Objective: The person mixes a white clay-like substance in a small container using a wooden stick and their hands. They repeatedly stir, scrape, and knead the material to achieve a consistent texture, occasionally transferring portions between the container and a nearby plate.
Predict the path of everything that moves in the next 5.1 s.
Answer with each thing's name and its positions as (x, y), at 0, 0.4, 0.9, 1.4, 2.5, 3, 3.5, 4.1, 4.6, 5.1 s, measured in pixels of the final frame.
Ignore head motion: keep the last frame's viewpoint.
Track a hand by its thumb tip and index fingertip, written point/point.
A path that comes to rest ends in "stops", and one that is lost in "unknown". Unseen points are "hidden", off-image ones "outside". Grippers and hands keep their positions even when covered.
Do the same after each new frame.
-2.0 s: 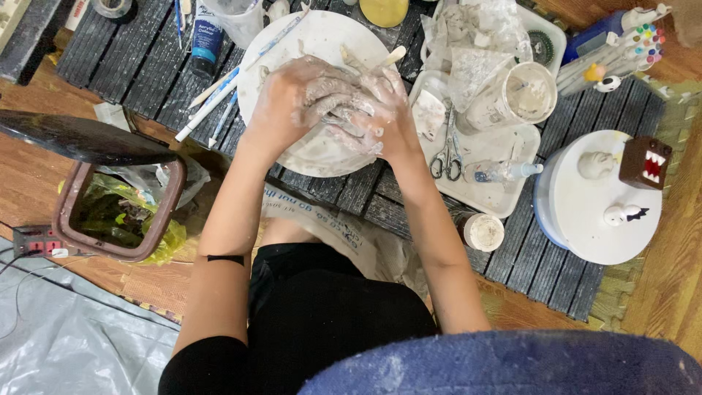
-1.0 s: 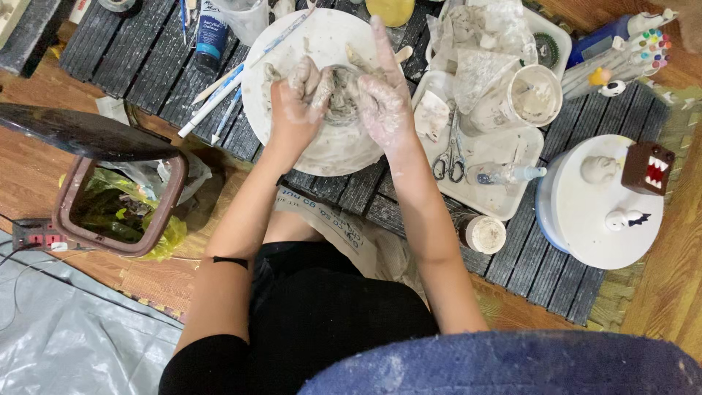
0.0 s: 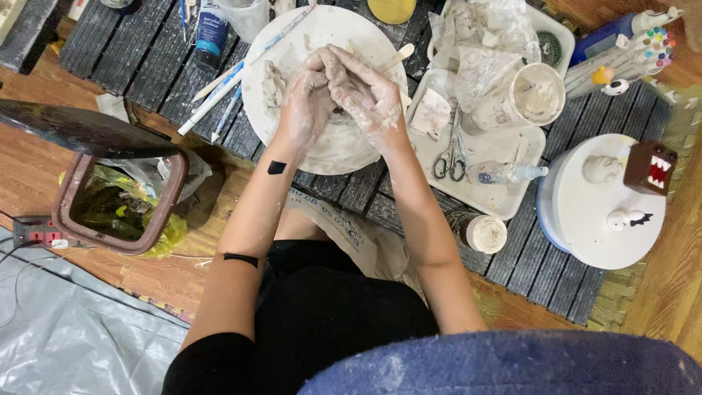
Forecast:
left hand: (323, 75)/(329, 74) (318, 75)/(334, 77) (341, 78)/(344, 69) (327, 95)/(338, 72) (328, 102)/(342, 80) (316, 59)/(353, 51) (290, 47)/(373, 51) (322, 115)/(368, 53) (288, 119)/(334, 50) (242, 88)/(296, 25)
right hand: (334, 93)/(337, 52) (337, 90)/(342, 64) (351, 73)/(346, 54) (344, 79)/(350, 64) (338, 93)/(342, 82) (362, 65)/(355, 29) (349, 74)/(353, 74) (365, 75)/(348, 52) (340, 76)/(337, 60) (346, 75)/(336, 60)

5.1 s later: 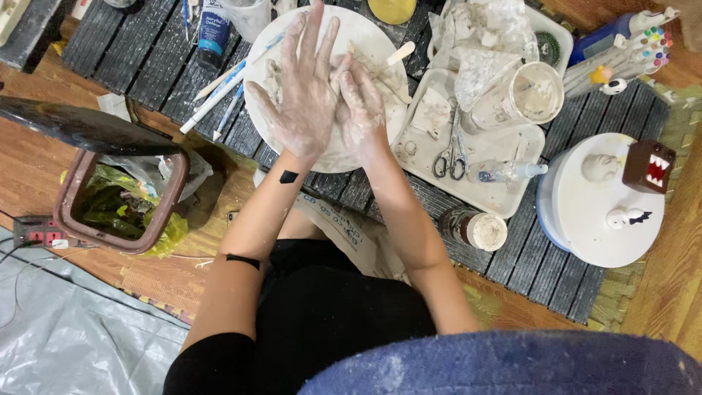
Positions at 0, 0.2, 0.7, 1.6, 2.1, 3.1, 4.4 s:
left hand: (244, 87)/(298, 23) (271, 104)/(324, 38) (355, 89)/(360, 39) (313, 73)/(306, 72) (374, 119)/(365, 75) (345, 128)/(356, 97) (356, 52)/(335, 37)
right hand: (347, 74)/(338, 59) (357, 71)/(341, 61) (365, 81)/(342, 50) (390, 26)/(376, 3) (351, 52)/(340, 32) (346, 66)/(338, 52) (327, 94)/(329, 63)

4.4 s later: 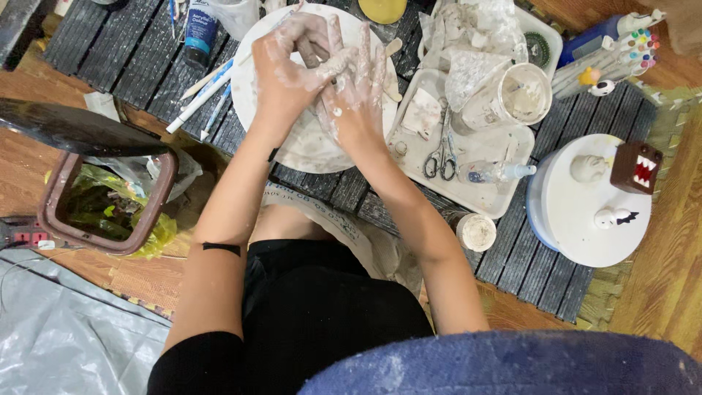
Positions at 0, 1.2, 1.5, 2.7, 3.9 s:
left hand: (349, 49)/(328, 34) (306, 29)/(322, 21) (326, 64)/(311, 74) (317, 70)/(333, 65) (269, 51)/(310, 53)
right hand: (319, 92)/(321, 61) (349, 87)/(351, 69) (350, 79)/(384, 34) (340, 76)/(342, 66) (335, 95)/(335, 86)

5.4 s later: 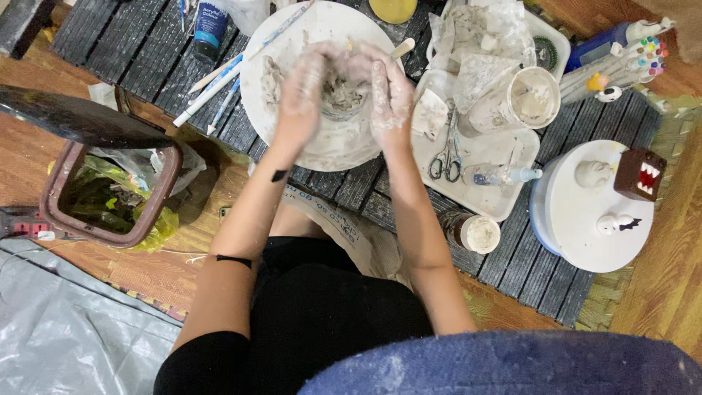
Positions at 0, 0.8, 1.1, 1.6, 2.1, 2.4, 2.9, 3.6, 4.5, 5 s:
small round container of clay paste: (342, 93) (342, 93) (342, 93) (337, 100) (349, 108) stops
flat wooden stirring stick: (396, 53) (396, 53) (396, 53) (377, 97) (382, 107) (389, 102) (392, 104) (399, 103) (409, 94) (393, 104)
left hand: (321, 61)/(337, 62) (343, 91)/(342, 57) (330, 121)/(300, 52) (354, 132)/(316, 66) (344, 140)/(335, 83) (341, 140)/(332, 82) (339, 141)/(333, 83) (338, 145)/(314, 87) (354, 136)/(338, 84) (345, 144)/(333, 86)
right hand: (367, 65)/(361, 42) (351, 45)/(329, 51) (428, 45)/(440, 28) (389, 106)/(385, 102) (393, 118)/(392, 112) (419, 147)/(413, 134) (417, 141)/(412, 138) (432, 117)/(430, 109) (425, 102)/(421, 102) (388, 116)/(404, 108)

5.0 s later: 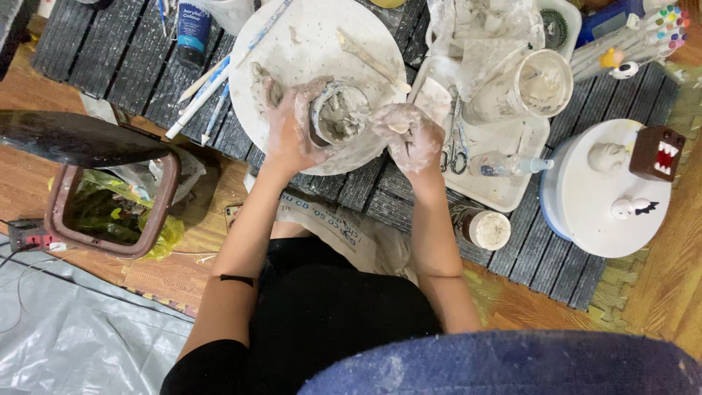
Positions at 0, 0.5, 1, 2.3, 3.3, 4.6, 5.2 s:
small round container of clay paste: (338, 114) (343, 116) (342, 112) (350, 120) (353, 124) (350, 127) (350, 121)
flat wooden stirring stick: (375, 122) (397, 114) (393, 120) (395, 110) (383, 110) (385, 143) (389, 127)
left hand: (338, 146)/(322, 87) (335, 153)/(321, 91) (340, 149)/(327, 87) (360, 145)/(332, 87) (346, 152)/(322, 93) (349, 154)/(333, 100) (352, 151)/(326, 89)
right hand: (380, 117)/(396, 109) (410, 111)/(419, 108) (411, 111)/(400, 112) (421, 109)/(401, 113) (401, 97)/(392, 95) (400, 145)/(397, 139) (414, 110)/(395, 126)

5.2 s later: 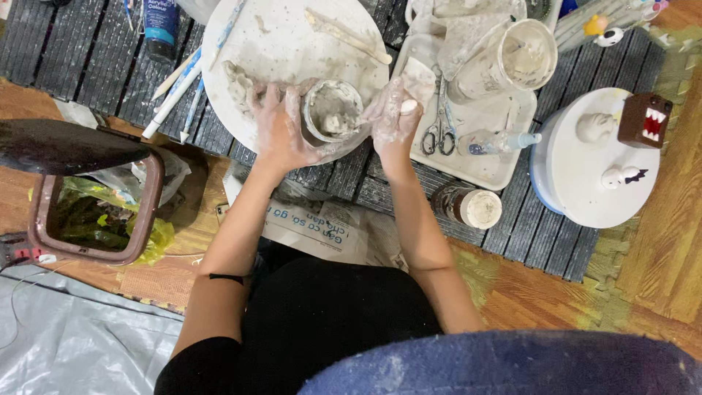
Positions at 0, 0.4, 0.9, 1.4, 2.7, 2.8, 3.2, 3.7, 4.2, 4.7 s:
flat wooden stirring stick: (373, 115) (373, 106) (401, 115) (397, 110) (435, 125) (423, 132) (398, 120) (391, 112) (366, 140) (357, 124)
right hand: (396, 96)/(379, 113) (410, 74)/(384, 102) (474, 100)/(435, 120) (451, 85)/(425, 112) (509, 115)/(476, 133) (495, 117)/(462, 133) (445, 86)/(430, 103) (454, 103)/(422, 125) (389, 137)/(381, 147) (369, 128)/(369, 129)

